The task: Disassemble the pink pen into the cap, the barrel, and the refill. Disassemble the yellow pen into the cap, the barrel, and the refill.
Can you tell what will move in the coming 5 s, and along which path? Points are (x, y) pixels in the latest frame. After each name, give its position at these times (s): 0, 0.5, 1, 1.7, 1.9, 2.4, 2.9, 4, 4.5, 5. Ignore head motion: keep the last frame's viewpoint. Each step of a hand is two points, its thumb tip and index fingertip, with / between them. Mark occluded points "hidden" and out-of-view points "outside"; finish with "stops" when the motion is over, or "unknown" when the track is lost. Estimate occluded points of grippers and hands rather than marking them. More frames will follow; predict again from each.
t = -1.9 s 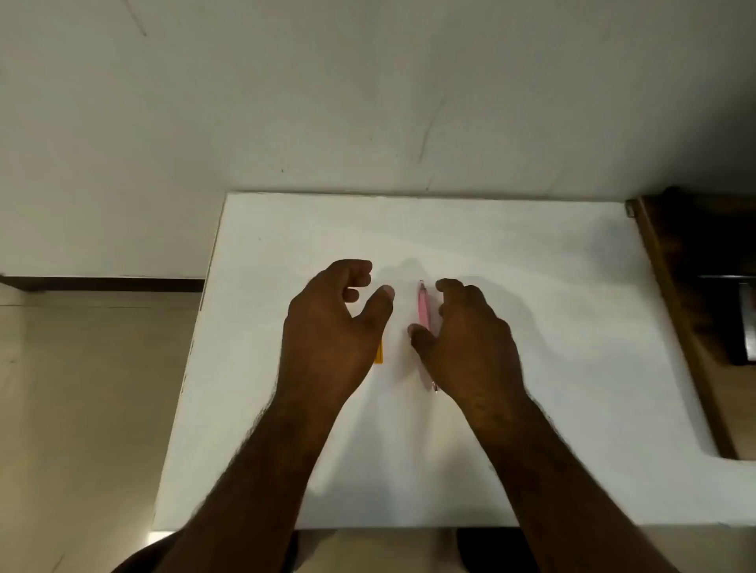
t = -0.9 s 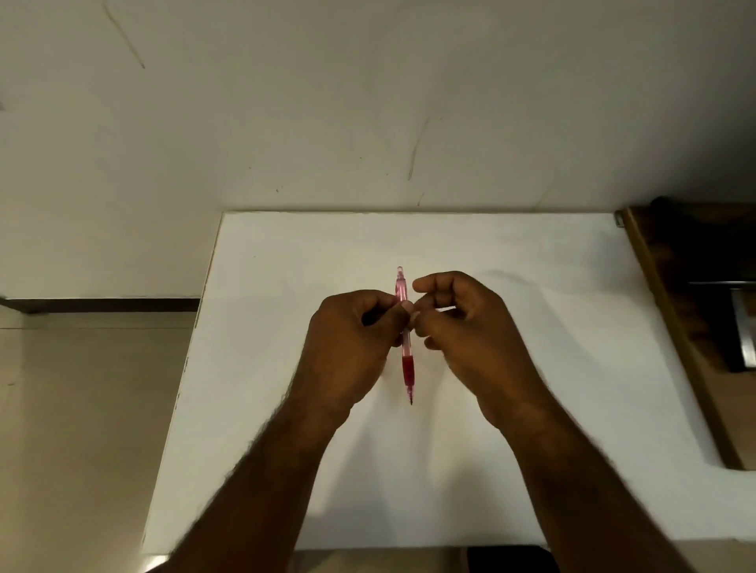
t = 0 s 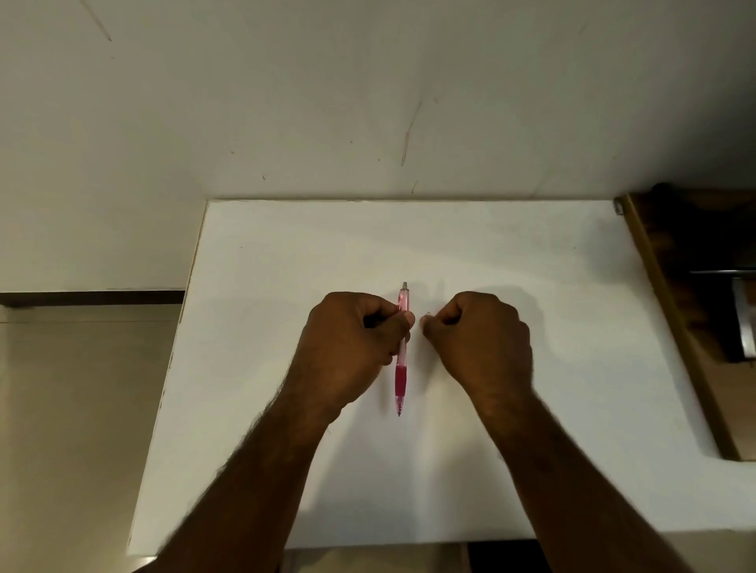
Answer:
pink mechanical pencil: (402, 351) (404, 363) (407, 364) (392, 372) (386, 368) (381, 352) (391, 361) stops
tiny grey eraser plug: (405, 285) (412, 298) (416, 300) (417, 317) stops
yellow lead tube: (356, 355) (356, 355) (356, 355) (356, 355) (356, 355) (356, 355) (356, 355) (354, 313) (335, 302) (348, 307)
small orange cap: (359, 313) (359, 313) (359, 313) (359, 313) (359, 313) (359, 313) (359, 313) (399, 289) (350, 344) (358, 344)
left hand: (409, 309)/(411, 332) (414, 320)/(415, 340) (416, 322)/(418, 344) (406, 329)/(401, 352) (399, 324)/(395, 346) (381, 316)/(381, 331) (376, 324)/(337, 327) (366, 315)/(363, 307) (351, 301)/(346, 294) (365, 308)/(365, 293)
right hand: (429, 308)/(440, 324) (423, 304)/(442, 321) (421, 285)/(417, 301) (419, 304)/(430, 318) (433, 285)/(442, 306) (385, 361)/(394, 347) (380, 356)/(403, 356) (408, 282)/(412, 281) (350, 331)/(362, 326) (386, 285)/(383, 278)

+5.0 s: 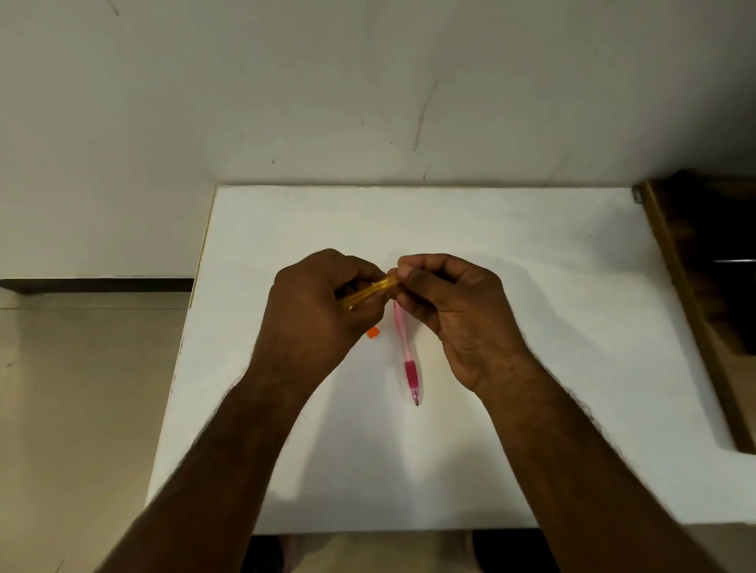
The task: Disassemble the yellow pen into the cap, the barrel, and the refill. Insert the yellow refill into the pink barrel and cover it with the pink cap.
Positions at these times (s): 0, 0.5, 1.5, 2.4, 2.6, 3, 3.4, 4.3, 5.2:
pink mechanical pencil: (406, 350) (406, 350) (406, 350) (406, 350) (406, 350) (406, 350) (406, 350) (413, 343) (391, 277)
yellow lead tube: (367, 292) (368, 261) (390, 271) (361, 309) (362, 309) (373, 307) (390, 303) stops
thin black pencil lead: hidden hidden hidden (430, 256) (430, 257) (413, 269) (408, 259) (457, 245) (470, 232)
left hand: (383, 294)/(382, 279) (377, 271)/(362, 238) (388, 283)/(382, 269) (368, 306)/(359, 297) (371, 306)/(360, 295) (411, 280)/(398, 264) (391, 266)/(390, 278) (443, 335)/(391, 350) (395, 280)/(390, 274)
right hand: (404, 271)/(400, 263) (403, 276)/(401, 263) (421, 249)/(432, 238) (470, 236)/(479, 225) (470, 237)/(479, 225) (445, 240)/(456, 227) (450, 225)/(449, 226) (482, 231)/(475, 238) (496, 216)/(484, 230)

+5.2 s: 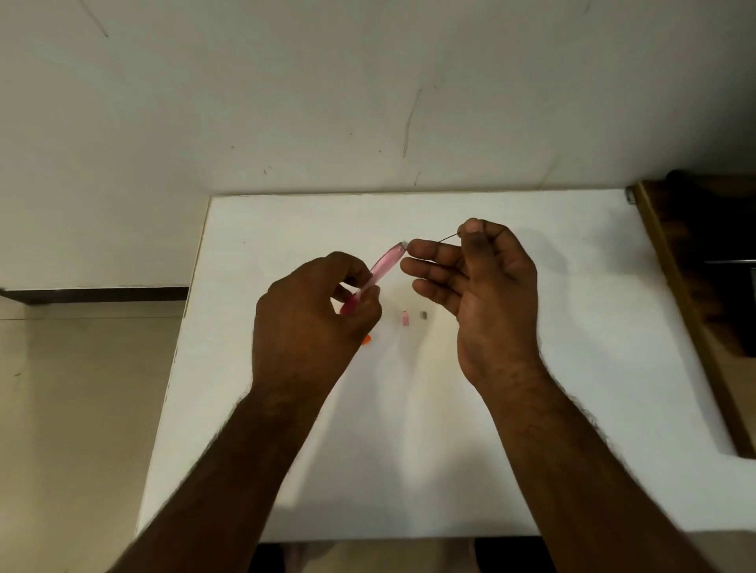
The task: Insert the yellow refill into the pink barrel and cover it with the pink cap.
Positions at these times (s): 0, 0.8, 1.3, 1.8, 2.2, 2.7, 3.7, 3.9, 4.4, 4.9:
pink mechanical pencil: (367, 285) (365, 290) (357, 271) (355, 271) (356, 278) (358, 284) (358, 287) (355, 282) (353, 284) (357, 288)
small translucent pink cap: (405, 318) (405, 318) (405, 318) (405, 318) (405, 318) (405, 318) (405, 318) (405, 318) (401, 310) (422, 260)
tiny grey eraser plug: (423, 315) (423, 315) (423, 315) (423, 315) hidden hidden (414, 269) (412, 257) (409, 258) (414, 262)
left hand: (374, 287)/(369, 281) (373, 290)/(369, 286) (362, 274)/(361, 257) (362, 271)/(361, 257) (363, 279)/(362, 263) (365, 283)/(366, 270) (364, 285)/(368, 277) (361, 280)/(363, 270) (360, 282)/(362, 271) (364, 286)/(366, 275)
right hand: (472, 221)/(460, 235) (454, 226)/(444, 237) (439, 233)/(421, 242) (456, 249)/(443, 254) (428, 301)/(431, 306) (431, 279)/(429, 277) (429, 270)/(431, 253) (420, 269)/(423, 256) (406, 308)/(398, 297) (435, 261)/(432, 248)

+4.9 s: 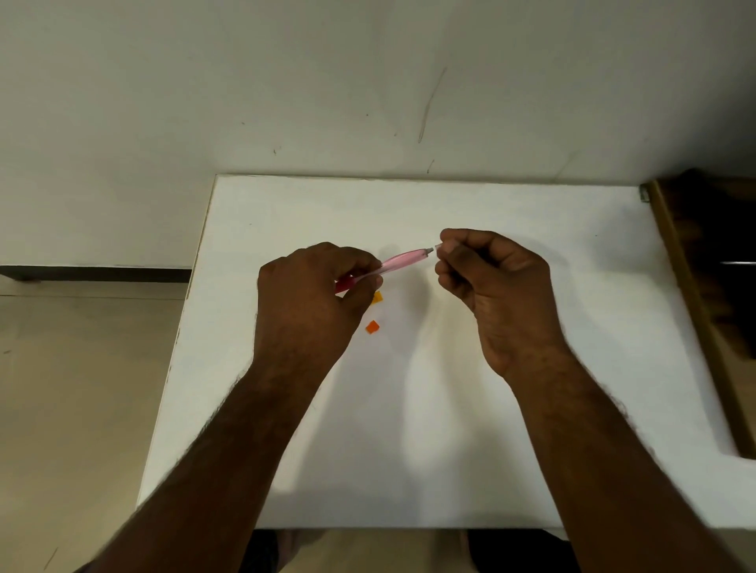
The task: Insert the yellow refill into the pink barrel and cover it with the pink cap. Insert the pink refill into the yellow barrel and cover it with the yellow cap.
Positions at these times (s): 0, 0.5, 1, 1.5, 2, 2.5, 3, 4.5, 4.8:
pink mechanical pencil: (371, 273) (373, 278) (408, 279) (431, 320) (425, 319) stops
small translucent pink cap: (439, 247) (430, 259) (447, 239) (422, 266) stops
yellow lead tube: (377, 298) (377, 298) (377, 298) (377, 298) (377, 298) (355, 303) (357, 304) (368, 282) (368, 278)
small orange cap: (372, 327) (372, 327) (372, 327) (372, 327) (374, 322) (394, 290) (369, 279) hidden (403, 265)
left hand: (377, 272)/(379, 261) (377, 278)/(381, 267) (413, 283)/(409, 274) (347, 278)/(359, 265) (338, 283)/(354, 270) (366, 300)/(355, 291) (366, 301)/(360, 296) (378, 285)/(375, 279) (376, 281)/(373, 275)
right hand: (449, 250)/(446, 237) (441, 260)/(437, 247) (415, 264)/(437, 237) (427, 292)/(432, 285) (371, 313)/(383, 316) (410, 281)/(405, 286) (380, 301)/(385, 281) (410, 268)/(413, 252) (412, 267)/(414, 259)

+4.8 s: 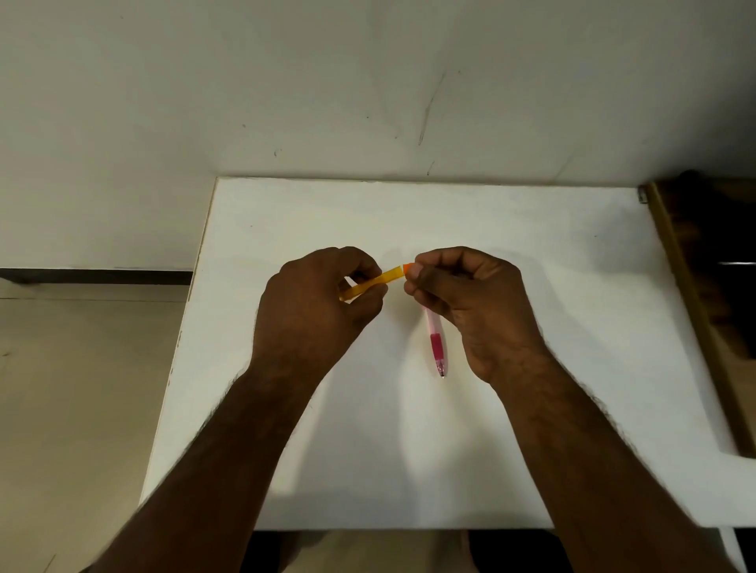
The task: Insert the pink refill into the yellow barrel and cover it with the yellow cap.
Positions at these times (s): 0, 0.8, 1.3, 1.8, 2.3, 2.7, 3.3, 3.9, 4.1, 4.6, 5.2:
pink mechanical pencil: (432, 321) (432, 321) (432, 321) (433, 313) (489, 261) (500, 270) (493, 267) stops
small translucent pink cap: (424, 267) (424, 267) (424, 267) (419, 257) (544, 232) (562, 247) (552, 244) (553, 251) (553, 250) (555, 250) (550, 244)
yellow lead tube: (373, 282) (368, 288) (361, 308) (377, 316) stops
small orange cap: (408, 268) (387, 271) (363, 289) stops
left hand: (381, 285)/(378, 278) (379, 295)/(368, 292) (368, 305)/(350, 319) (378, 293)/(344, 319) (356, 240)/(355, 266) (362, 244)/(364, 261) (365, 246)/(368, 273) (364, 240)/(369, 271) (369, 237)/(369, 264) (388, 259)/(351, 218) (393, 272)/(348, 217)
right hand: (416, 271)/(419, 262) (401, 282)/(394, 262) (435, 267)/(431, 257) (423, 288)/(427, 281) (544, 228)/(511, 248) (556, 238)/(524, 266) (549, 237)/(517, 263) (550, 242)/(512, 254) (551, 241)/(512, 255) (552, 241)/(516, 256) (543, 236)/(512, 255)

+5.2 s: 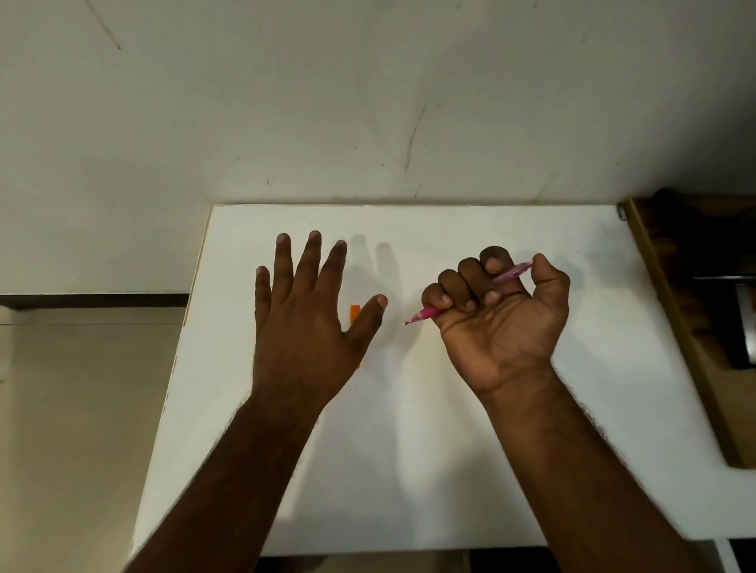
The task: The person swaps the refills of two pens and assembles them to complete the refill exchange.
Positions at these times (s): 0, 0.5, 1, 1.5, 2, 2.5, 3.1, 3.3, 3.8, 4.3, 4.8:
small translucent pink cap: (526, 266) (529, 267) (536, 272) (535, 274) (532, 273) (535, 274) (533, 273) (534, 273) (538, 275) (536, 277) (526, 275)
right hand: (522, 256)/(492, 275) (527, 256)/(495, 276) (532, 263)/(502, 279) (532, 264)/(505, 278) (530, 264)/(505, 279) (532, 265)/(503, 282) (531, 263)/(504, 285) (531, 265)/(506, 286) (535, 267)/(509, 288) (535, 263)/(506, 288) (523, 260)/(497, 287)

